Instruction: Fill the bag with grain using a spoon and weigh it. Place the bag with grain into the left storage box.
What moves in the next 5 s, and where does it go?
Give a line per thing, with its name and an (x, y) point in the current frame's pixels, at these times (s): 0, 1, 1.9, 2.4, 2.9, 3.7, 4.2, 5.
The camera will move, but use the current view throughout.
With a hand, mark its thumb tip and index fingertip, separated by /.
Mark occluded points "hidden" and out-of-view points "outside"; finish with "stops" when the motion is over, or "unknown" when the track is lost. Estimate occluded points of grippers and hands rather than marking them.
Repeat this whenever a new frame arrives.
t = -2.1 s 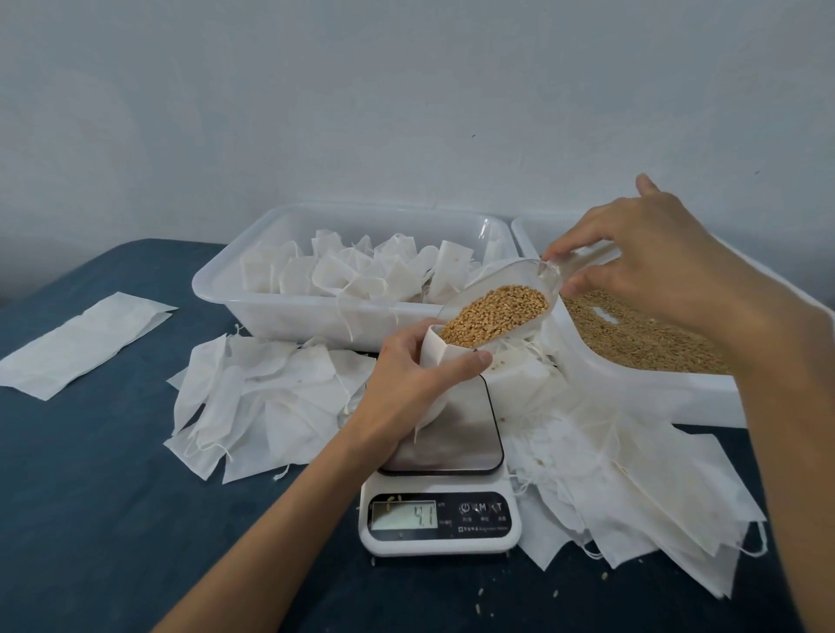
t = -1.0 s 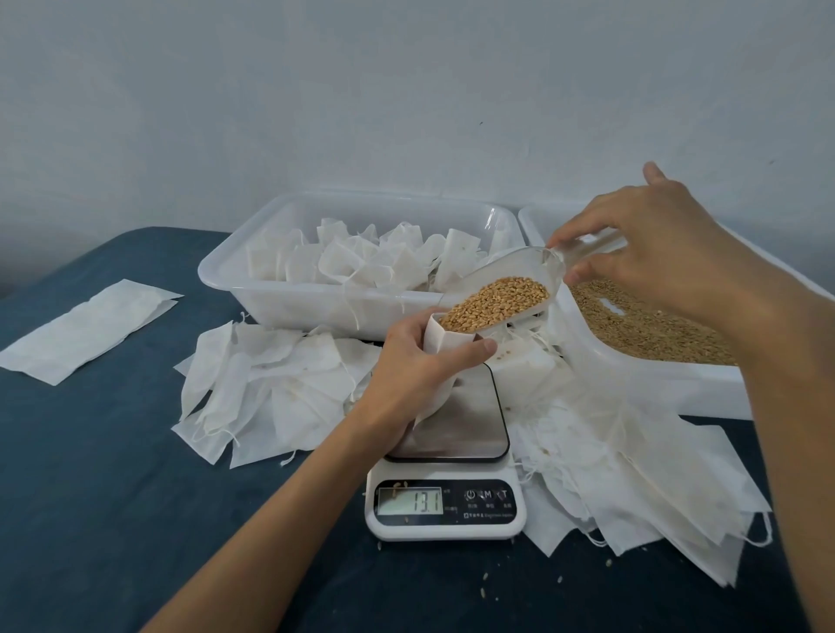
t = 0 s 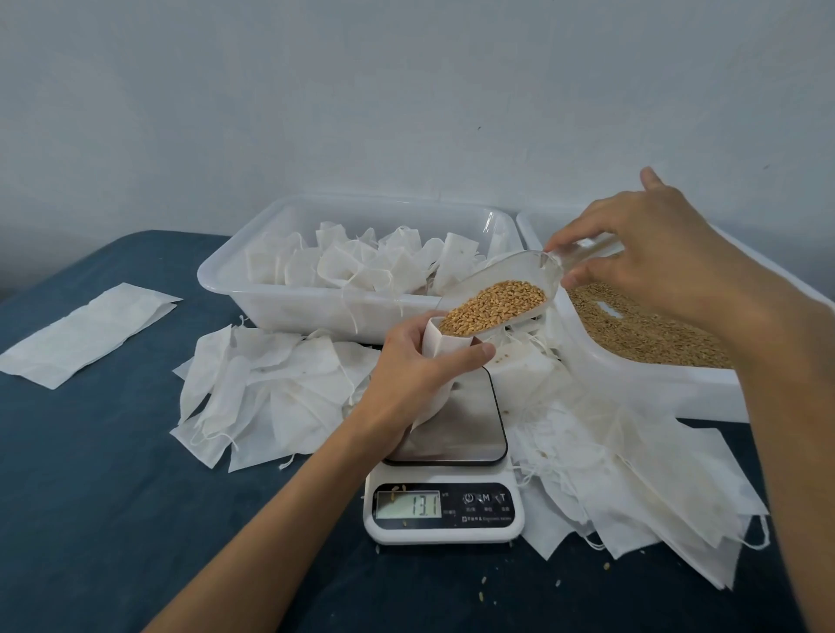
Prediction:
clear plastic scoop: (506, 290) (505, 289) (504, 292) (502, 289) (528, 274) (615, 323) (655, 337) (655, 337)
white drawstring bag: (441, 355) (441, 357) (439, 356) (440, 356) (437, 354) (444, 351) (346, 229) (330, 249)
left hand: (489, 350)/(473, 332) (493, 353)/(474, 332) (484, 350)/(473, 334) (486, 352)/(473, 333) (481, 348)/(467, 325) (456, 328)/(475, 334) (324, 155)/(320, 203) (427, 257)/(429, 241)
right hand: (553, 274)/(541, 242) (552, 269)/(540, 238) (555, 283)/(541, 248) (557, 272)/(544, 240) (586, 290)/(585, 266) (602, 277)/(603, 273) (491, 364)/(489, 377) (650, 286)/(599, 305)

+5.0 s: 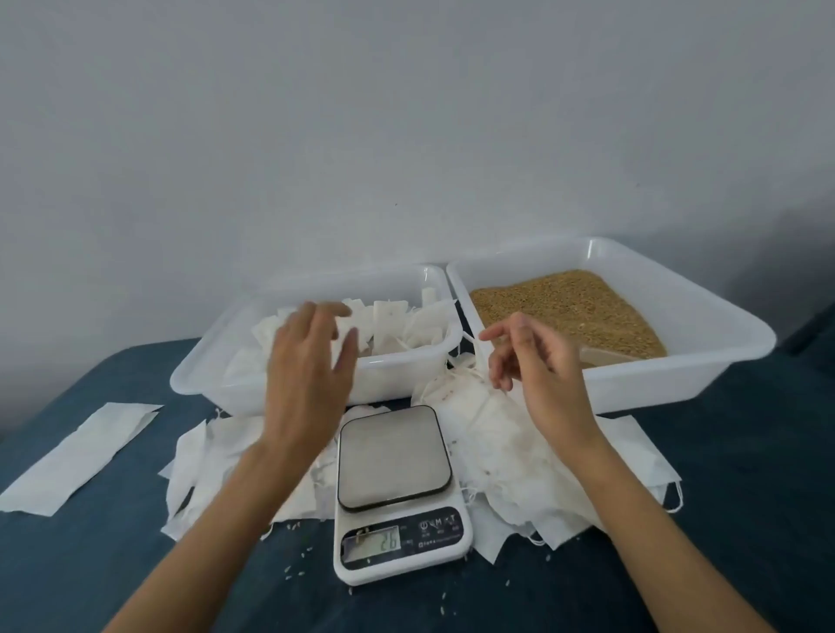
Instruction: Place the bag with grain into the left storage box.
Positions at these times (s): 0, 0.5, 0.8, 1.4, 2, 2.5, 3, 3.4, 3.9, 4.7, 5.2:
white drawstring bag: hidden (480, 387) (450, 385) (409, 384) (423, 392) (429, 383) (423, 386) (417, 384) (424, 390) (415, 384) (429, 374)
left hand: (349, 330)/(347, 318) (458, 386)/(462, 395) (428, 378)/(430, 387) (389, 383)/(406, 376) (391, 389)/(394, 378) (437, 405)/(426, 408) (426, 400)/(419, 406) (432, 398)/(436, 409) (413, 390)/(427, 409) (401, 385)/(418, 409) (423, 391)/(430, 409)
right hand: (516, 318)/(486, 340) (500, 329)/(475, 349) (476, 344)/(461, 362) (441, 382)/(437, 370) (441, 387)/(439, 391) (439, 388)/(431, 402) (437, 390)/(444, 409) (434, 386)/(432, 400) (433, 388)/(441, 394) (439, 400)/(420, 391) (436, 378)/(433, 387)

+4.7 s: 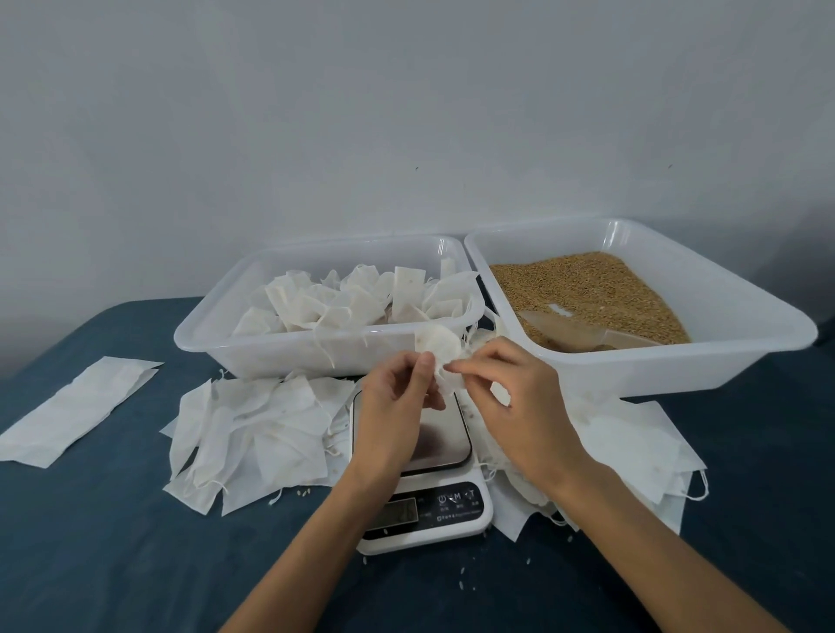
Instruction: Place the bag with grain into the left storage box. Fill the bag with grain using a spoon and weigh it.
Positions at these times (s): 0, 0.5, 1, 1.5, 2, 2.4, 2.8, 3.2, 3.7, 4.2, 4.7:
clear plastic scoop: (571, 330) (571, 330) (571, 330) (571, 330) (571, 330) (576, 327) (578, 329) (576, 325) (530, 291) (564, 273) (477, 321)
white drawstring bag: (440, 354) (459, 343) (456, 359) (460, 358) (447, 384) (424, 367) (412, 375) (410, 374) (403, 369) (405, 370) (413, 367)
left hand: (424, 354)/(441, 380) (450, 360)/(454, 380) (432, 371)/(442, 359) (420, 355)/(429, 341) (472, 396)/(466, 351) (456, 378)/(440, 345) (448, 360)/(434, 362) (445, 366)/(430, 360) (442, 362)/(423, 356) (442, 364)/(425, 358) (447, 360)/(434, 356)
right hand: (464, 371)/(446, 361) (468, 348)/(464, 356) (479, 353)/(493, 362) (482, 343)/(493, 385) (436, 341)/(462, 380) (596, 325)/(601, 298) (618, 337)/(625, 336) (601, 324)/(627, 315) (550, 301)/(563, 296) (597, 284)/(610, 290) (521, 323)/(508, 313)

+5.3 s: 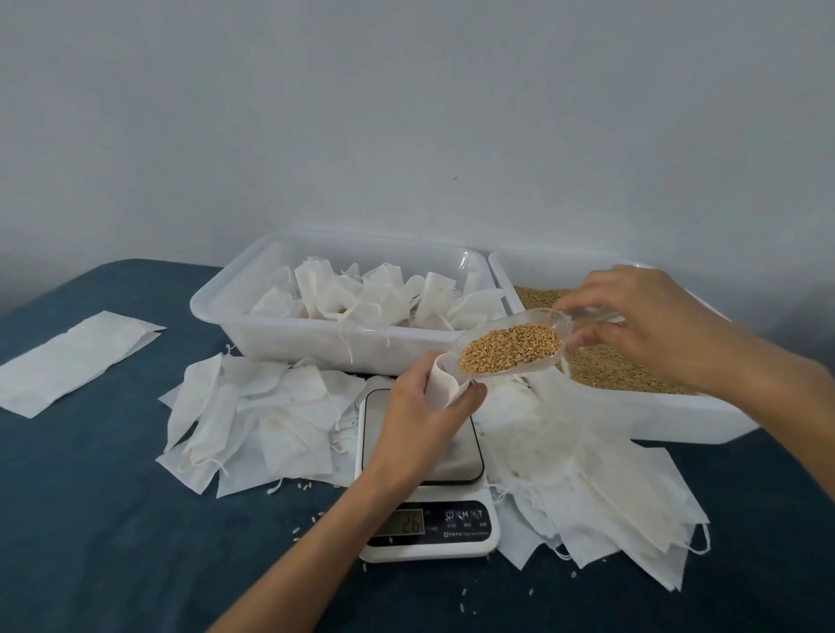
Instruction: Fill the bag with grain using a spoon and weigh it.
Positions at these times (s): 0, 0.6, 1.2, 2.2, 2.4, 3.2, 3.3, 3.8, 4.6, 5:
clear plastic scoop: (515, 343) (511, 341) (501, 339) (490, 333) stops
white drawstring bag: (445, 384) (450, 386) (437, 383) (431, 387) stops
left hand: (481, 381)/(479, 364) (492, 388)/(482, 363) (479, 392)/(470, 360) (472, 394)/(461, 355) (468, 395)/(459, 358) stops
right hand: (564, 344)/(545, 316) (563, 333)/(545, 307) (555, 326)/(537, 306) (548, 319)/(528, 300) stops

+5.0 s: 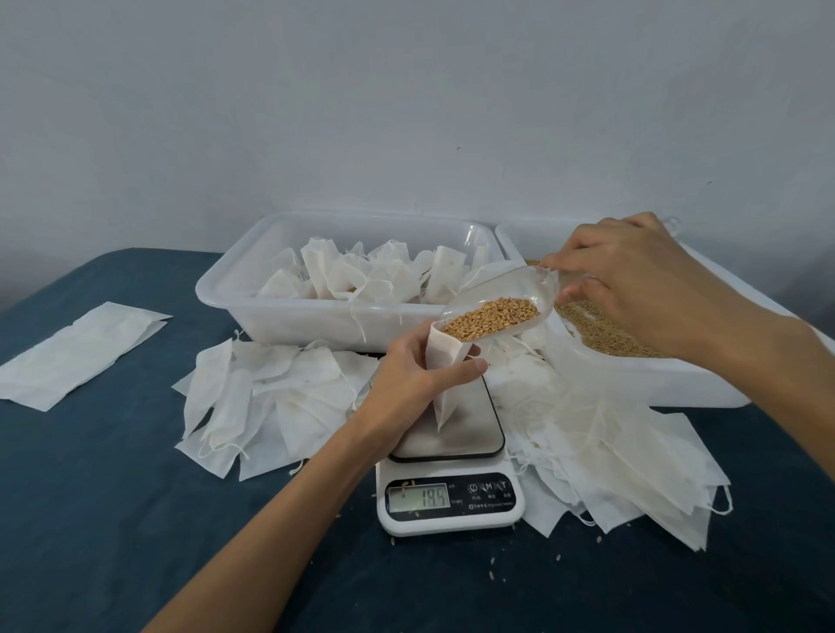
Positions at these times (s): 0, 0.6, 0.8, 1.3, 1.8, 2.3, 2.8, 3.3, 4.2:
clear plastic scoop: (502, 305) (500, 315) (502, 315) (503, 305) (502, 303) (503, 306) (593, 291) (588, 326) (613, 330)
white drawstring bag: (445, 362) (444, 363) (443, 362) (443, 362) (444, 362) (443, 362) (442, 363) (441, 361) (393, 322)
left hand: (483, 364)/(473, 329) (483, 366)/(471, 334) (480, 364)/(471, 334) (481, 363)/(474, 331) (483, 362)/(473, 331) (479, 361)/(469, 337) (477, 357)/(467, 323) (481, 361)/(464, 320) (380, 289)/(391, 307)
right hand: (562, 292)/(543, 268) (560, 303)/(543, 281) (559, 303)/(543, 282) (561, 287)/(540, 260) (561, 293)/(544, 271) (561, 306)/(547, 290) (625, 320)/(642, 319) (624, 346)/(632, 345) (495, 342)/(487, 357)

